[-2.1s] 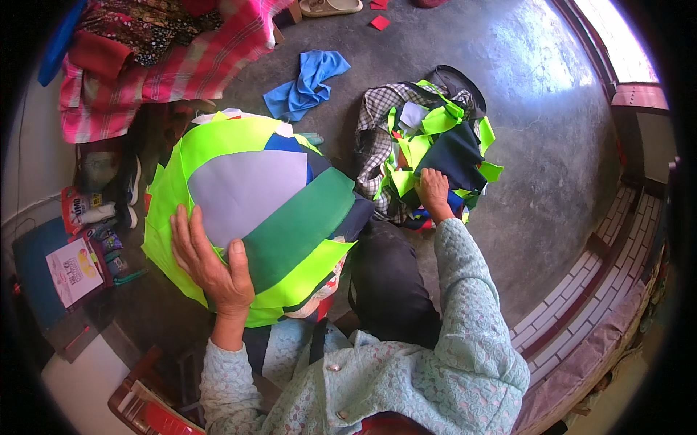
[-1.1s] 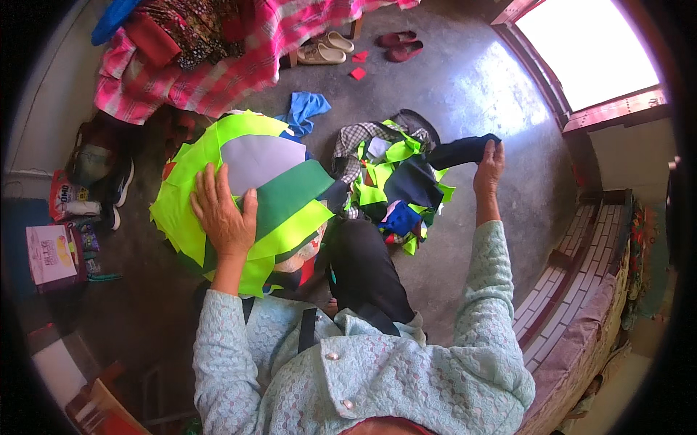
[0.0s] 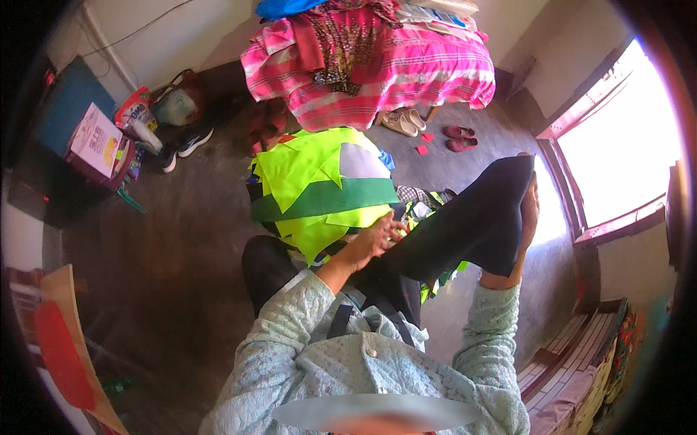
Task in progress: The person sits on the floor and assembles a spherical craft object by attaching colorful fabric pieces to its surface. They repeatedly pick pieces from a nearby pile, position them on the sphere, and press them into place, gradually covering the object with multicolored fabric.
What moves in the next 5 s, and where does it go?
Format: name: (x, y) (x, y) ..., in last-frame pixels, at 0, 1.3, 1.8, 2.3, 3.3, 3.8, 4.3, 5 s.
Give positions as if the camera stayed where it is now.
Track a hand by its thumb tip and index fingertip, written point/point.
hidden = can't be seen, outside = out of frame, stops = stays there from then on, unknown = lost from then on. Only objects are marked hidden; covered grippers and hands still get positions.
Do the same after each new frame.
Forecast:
wide black fabric strip: (463, 226) (335, 200) (322, 210) stops
curved dark navy fabric piece: (440, 245) (440, 245) (440, 245) (440, 245) (438, 249) (472, 246) (454, 164) (326, 157)
left hand: (390, 216)/(406, 231) (302, 188)/(290, 171) (365, 195)/(364, 169) (361, 199)/(363, 171) unknown
right hand: (531, 183)/(520, 157) (415, 240)/(422, 228) (404, 272)/(419, 253) (423, 279)/(421, 276) (436, 263)/(434, 266) (496, 238)/(492, 240) (483, 144)/(477, 140) (352, 163)/(351, 152)

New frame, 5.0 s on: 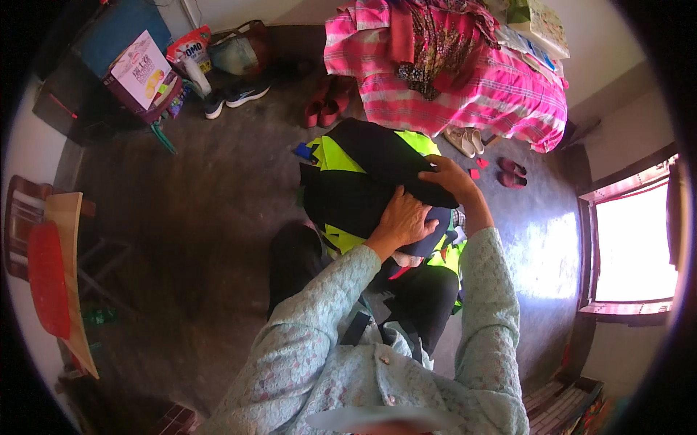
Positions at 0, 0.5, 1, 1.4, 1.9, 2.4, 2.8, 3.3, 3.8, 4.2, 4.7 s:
curved dark navy fabric piece: (390, 158) (400, 157) (410, 176) (394, 146) (388, 162) (405, 172) stops
bunch of navy, gray and green fabric scraps: hidden hidden hidden hidden hidden hidden hidden (455, 273) (455, 273) (453, 275) (489, 274)
left hand: (436, 221)/(429, 200) (435, 213)/(430, 177) (350, 132)/(369, 129) (354, 138)/(338, 110) (339, 176)/(327, 156) (404, 175)/(405, 160) (399, 178)/(405, 161) (397, 179)/(402, 162) (401, 182)/(402, 163) (402, 181)/(406, 164) (402, 179)/(408, 163)
right hand: (418, 175)/(418, 162) (433, 152)/(431, 130) (442, 184)/(437, 163) (448, 161)/(444, 145) (390, 212)/(406, 182) (383, 214)/(405, 184) (483, 256)/(484, 248) (466, 301)/(465, 307) (451, 290)/(455, 302) (449, 281)/(451, 280) (498, 277)/(497, 276)

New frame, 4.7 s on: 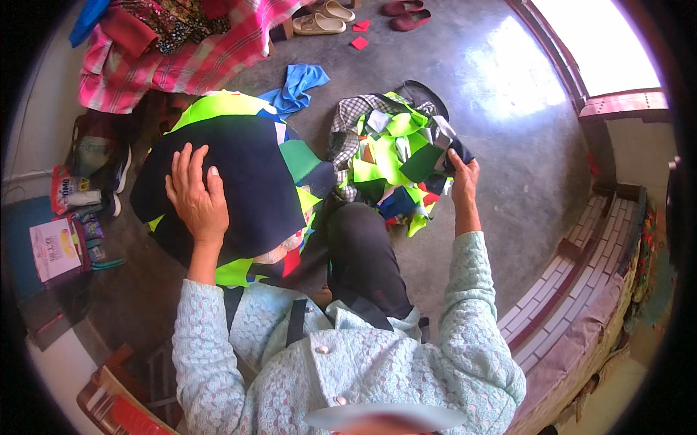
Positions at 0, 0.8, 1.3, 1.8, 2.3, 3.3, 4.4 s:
bunch of navy, gray and green fabric scraps: (439, 149) (484, 110) (397, 148) stops
long dark navy fabric strip: (433, 170) (433, 170) (433, 170) (433, 170) (426, 169) (361, 194) (328, 256)
right hand: (451, 149)/(450, 147) (483, 133)/(497, 122) (404, 183)/(413, 172) (433, 184)/(448, 179) (429, 172)/(433, 172) (383, 233)/(389, 218) (352, 256)/(347, 246)

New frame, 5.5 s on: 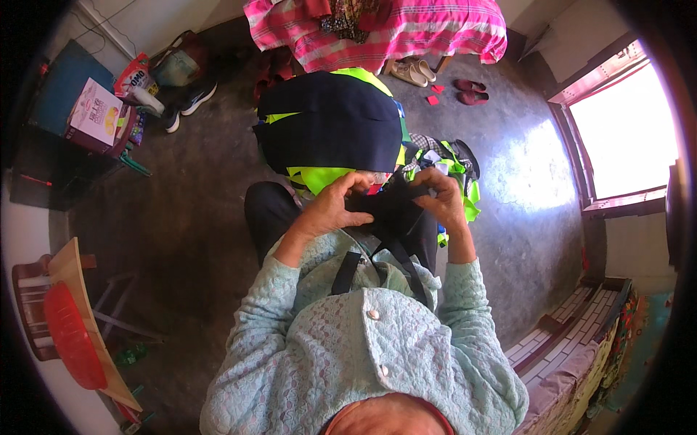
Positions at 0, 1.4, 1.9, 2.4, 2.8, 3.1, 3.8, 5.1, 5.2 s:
long dark navy fabric strip: (388, 203) (377, 164) (373, 62) (343, 112) (360, 103) stops
left hand: (370, 217)/(370, 186) (318, 155)/(321, 150) (301, 41)/(308, 39) (288, 102)/(296, 95) (367, 115)/(364, 95) (366, 122)/(363, 100) stops
right hand: (415, 200)/(413, 186) (434, 167)/(440, 154) (444, 76)/(446, 69) (413, 148)/(406, 134) (411, 212)/(416, 193) (423, 223)/(430, 206) (423, 234)/(421, 233) (439, 214)/(439, 215) (450, 213)/(450, 212)

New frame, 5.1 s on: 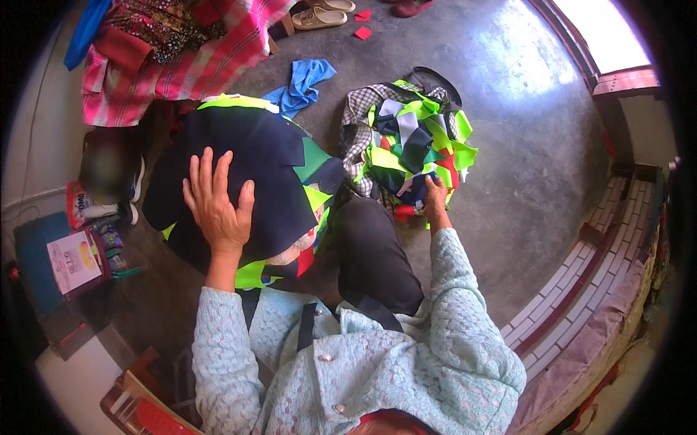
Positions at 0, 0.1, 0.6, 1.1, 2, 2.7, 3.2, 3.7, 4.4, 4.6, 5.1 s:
royal blue fabric piece: (419, 185) (430, 177) (452, 163) (154, 190) (200, 196) (178, 218) (164, 212) stops
left hand: (248, 181)/(228, 153) (248, 180)/(229, 152) (255, 173)/(232, 147) (262, 168)/(240, 146) (249, 163)/(231, 137) (165, 213)/(160, 202) (189, 186)/(169, 173) (218, 176)/(194, 157) (210, 190)/(189, 167) stops
right hand: (427, 175)/(428, 174) (439, 173)/(438, 169) (478, 158)/(468, 139) (256, 107)/(242, 97) (374, 246)/(371, 212) (372, 246)/(372, 213) (370, 250)/(373, 216) (366, 257)/(367, 223) (407, 198)/(408, 188) (395, 190)/(400, 179) (411, 182)/(414, 181)

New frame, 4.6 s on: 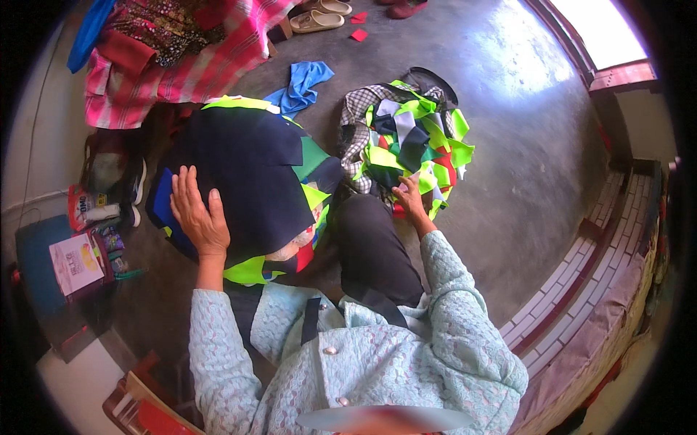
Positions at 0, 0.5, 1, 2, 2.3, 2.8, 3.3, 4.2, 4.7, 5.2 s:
dark slate fabric strip: (384, 176) (398, 174) (418, 172) (227, 141) (191, 228) (199, 235) (199, 235) (233, 167) (239, 154) (239, 154)
left hand: (212, 190)/(192, 167) (214, 190)/(194, 167) (218, 183)/(196, 162) (226, 173)/(201, 156) (226, 172)/(201, 156) (226, 174)/(200, 153) (164, 219)/(144, 213) (180, 198)/(176, 203) (181, 204)/(160, 198) (259, 157)/(239, 133)
right hand: (394, 188)/(399, 178) (409, 180)/(413, 179) (436, 176)/(433, 173) (237, 123)/(221, 93) (231, 284)/(195, 260) (375, 251)/(365, 225) (372, 252)/(363, 228) (370, 254)/(363, 230) (368, 257)/(362, 233) (368, 263)/(362, 237)

